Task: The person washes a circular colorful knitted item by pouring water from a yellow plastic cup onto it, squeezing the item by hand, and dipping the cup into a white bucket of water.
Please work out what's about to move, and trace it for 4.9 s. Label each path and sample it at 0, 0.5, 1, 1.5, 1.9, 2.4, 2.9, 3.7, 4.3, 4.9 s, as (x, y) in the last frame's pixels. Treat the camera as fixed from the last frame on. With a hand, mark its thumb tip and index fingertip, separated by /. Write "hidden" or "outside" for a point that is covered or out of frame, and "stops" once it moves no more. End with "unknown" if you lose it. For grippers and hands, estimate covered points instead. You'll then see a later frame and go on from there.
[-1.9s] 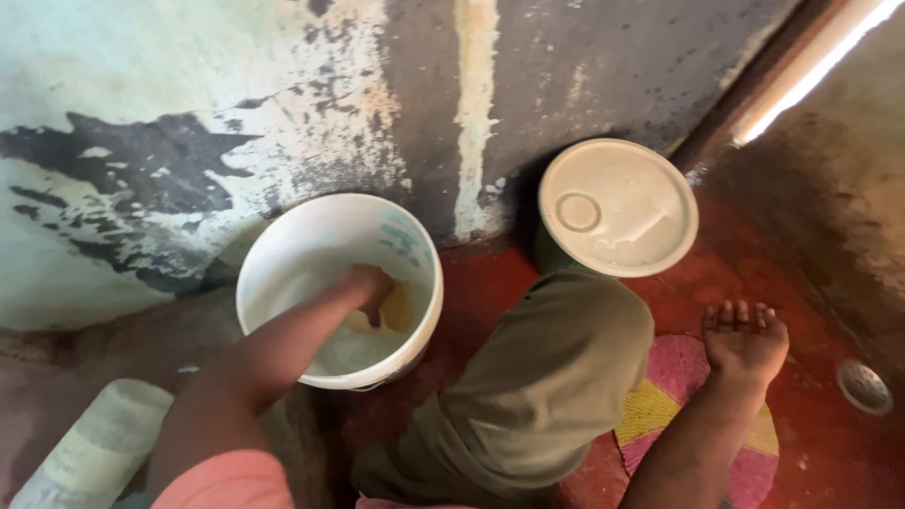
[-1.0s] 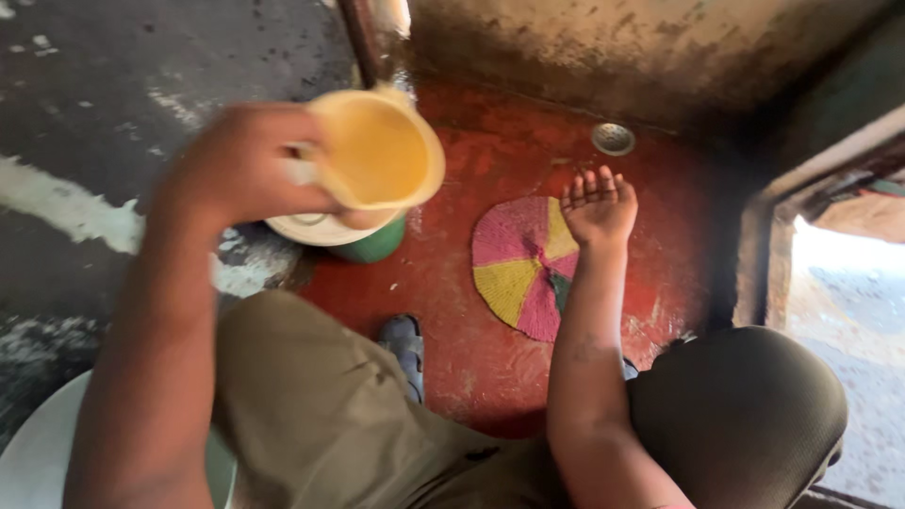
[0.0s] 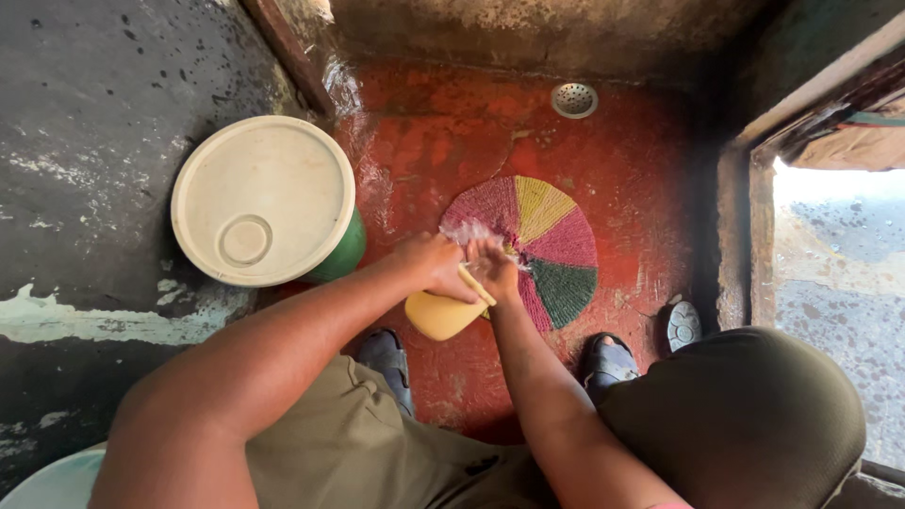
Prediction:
yellow plastic cup: (447, 307) (529, 287) (303, 158) (223, 194) (229, 185) stops
round multicolored knitted mat: (519, 252) (519, 252) (519, 252) (511, 254) (514, 252) (513, 224) (550, 187) (615, 148) (596, 122) (596, 128)
left hand: (475, 304)/(447, 262) (544, 257)/(517, 264) (301, 195)/(262, 170) (240, 242)/(207, 232) (237, 213)/(180, 166) (400, 197)/(378, 172) (452, 201)/(427, 179) (523, 197)/(503, 138) (555, 208)/(542, 106) (527, 118)/(516, 126)
right hand: (496, 243)/(489, 242) (558, 225)/(551, 232) (626, 200)/(624, 199) (562, 295)/(556, 294) (540, 302)/(538, 305) (542, 231)/(546, 237) (581, 111)/(591, 109) (677, 47)/(701, 31) (670, 3)/outside (716, 69)/(722, 65)

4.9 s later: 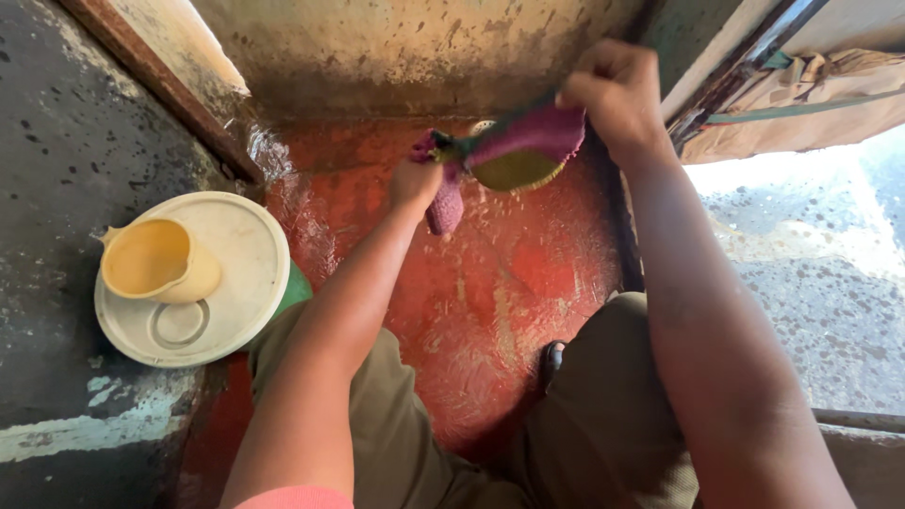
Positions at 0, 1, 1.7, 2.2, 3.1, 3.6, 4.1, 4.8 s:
round multicolored knitted mat: (502, 153) (457, 139) (455, 130) (435, 170) (440, 198) (454, 190) (456, 182) (461, 184)
left hand: (441, 153)/(435, 162) (417, 120)/(448, 114) (409, 145)/(413, 128) (408, 151)/(404, 130) (419, 165)/(426, 170) (435, 163)/(436, 166) (426, 159)/(430, 162) (428, 160)/(436, 163)
right hand: (567, 92)/(571, 89) (471, 193)/(504, 107) (491, 151)/(494, 112) (465, 175)/(444, 127) (461, 195)/(455, 163) (472, 161)/(455, 158) (479, 160)/(456, 153) (483, 160)/(456, 153)

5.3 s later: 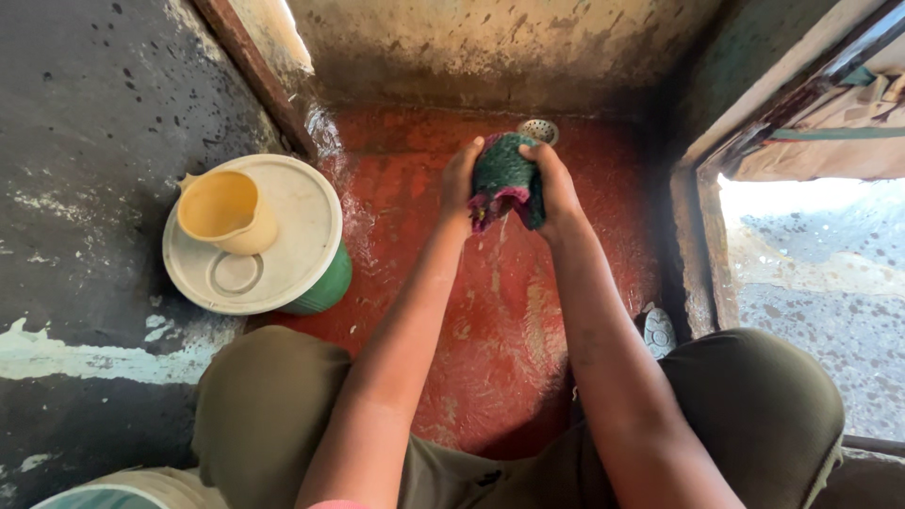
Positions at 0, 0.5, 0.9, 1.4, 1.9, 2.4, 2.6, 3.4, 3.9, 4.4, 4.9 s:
round multicolored knitted mat: (505, 177) (503, 198) (520, 235) (515, 232) (499, 206) (498, 202) (508, 190) (540, 209) (536, 164) (514, 191) (510, 166)
left hand: (474, 141)/(486, 149) (460, 169)/(484, 181) (467, 165)/(460, 180) (524, 200)/(491, 210) (477, 147)/(483, 155) (460, 133)/(467, 139) (462, 135)/(464, 139) (490, 228)/(488, 221) (427, 151)/(423, 147) (397, 138)/(393, 137) (383, 144)/(372, 152)
right hand: (527, 145)/(510, 147) (523, 168)/(525, 145) (538, 174)/(538, 162) (545, 164)/(545, 159) (503, 191)/(502, 183) (556, 150)/(553, 145) (564, 137)/(564, 134) (581, 120)/(584, 113) (680, 105)/(674, 101) (697, 114)/(687, 112) (701, 124)/(694, 124)

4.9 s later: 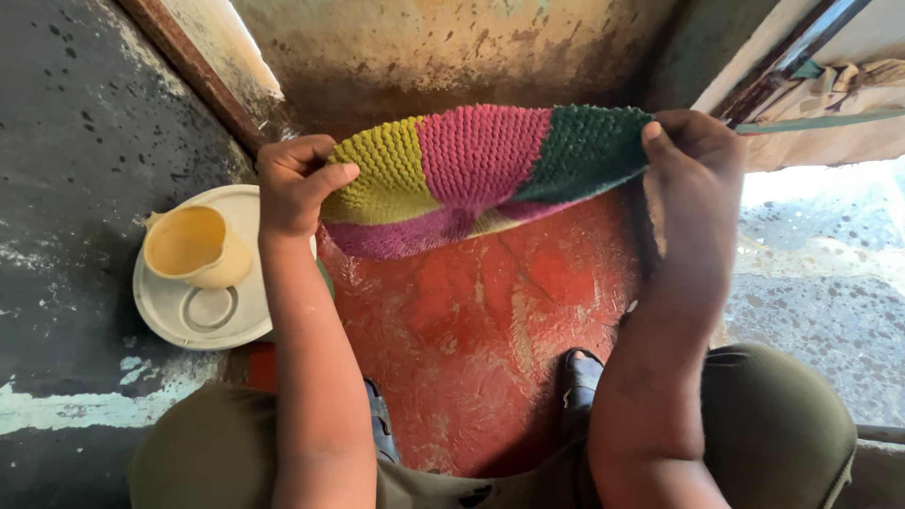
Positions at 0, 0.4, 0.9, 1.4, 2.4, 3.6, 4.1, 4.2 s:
round multicolored knitted mat: (474, 181) (488, 225) (486, 223) (470, 272) (474, 269) (491, 218) (490, 255) (490, 255)
left hand: (348, 168)/(338, 176) (399, 176)/(387, 168) (409, 251)/(407, 242) (428, 247)/(423, 254) (416, 301)/(414, 309) (417, 174)/(419, 159) (463, 321)/(457, 317) (442, 328)/(436, 333)
right hand: (648, 129)/(643, 129) (603, 146)/(607, 139) (606, 212)/(602, 225) (547, 198)/(544, 208) (497, 317)/(497, 321) (579, 172)/(584, 175) (550, 311)/(548, 317) (535, 323)/(532, 328)

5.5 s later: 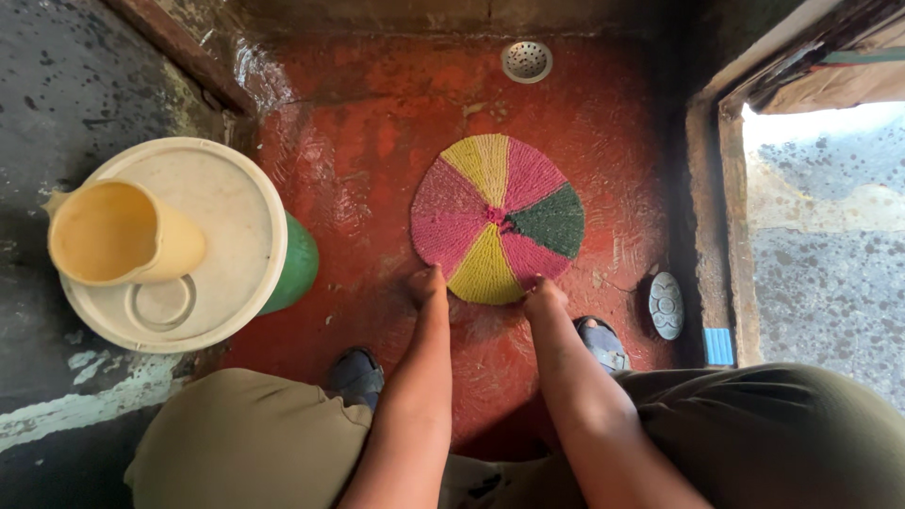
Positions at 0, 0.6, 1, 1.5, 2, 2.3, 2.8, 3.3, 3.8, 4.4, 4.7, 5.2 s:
yellow plastic cup: (124, 235) (124, 235) (124, 235) (124, 235) (124, 235) (101, 233) outside outside outside outside outside outside
left hand: (438, 257)/(437, 268) (426, 272)/(421, 281) (415, 286)/(411, 296) (449, 223)/(423, 205) (156, 184)/(118, 156) (125, 284)/(65, 219) outside outside outside outside outside outside
right hand: (542, 269)/(543, 280) (550, 284)/(549, 292) (547, 299)/(546, 303) (497, 211)/(488, 215) (463, 136)/(447, 128) (434, 142)/(426, 137) (408, 157)/(400, 159) (377, 172)/(374, 178) (380, 184)/(373, 185) (378, 195)/(370, 193) (383, 188)/(375, 189) (439, 176)/(435, 175)

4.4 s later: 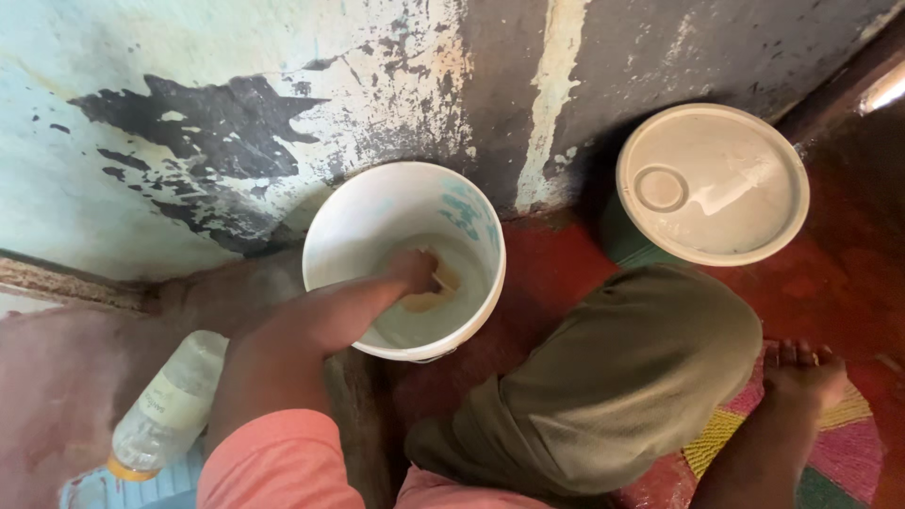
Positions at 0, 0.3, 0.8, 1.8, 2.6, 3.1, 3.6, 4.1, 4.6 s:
yellow plastic cup: (430, 281) (440, 273) (464, 200) (810, 462) (780, 421) (786, 439) (889, 505) outside outside
left hand: (437, 293)/(427, 274) (438, 292)/(432, 274) (447, 228)/(434, 211) (791, 482)/(786, 446) (762, 435)/(764, 407) (782, 466)/(770, 443) (859, 499)/(866, 448) (810, 506)/(813, 505) outside
right hand: (834, 349)/(820, 338) (843, 351)/(831, 342) (885, 400)/(881, 394) (849, 494)/(837, 477) outside (827, 481)/(848, 454) outside outside outside

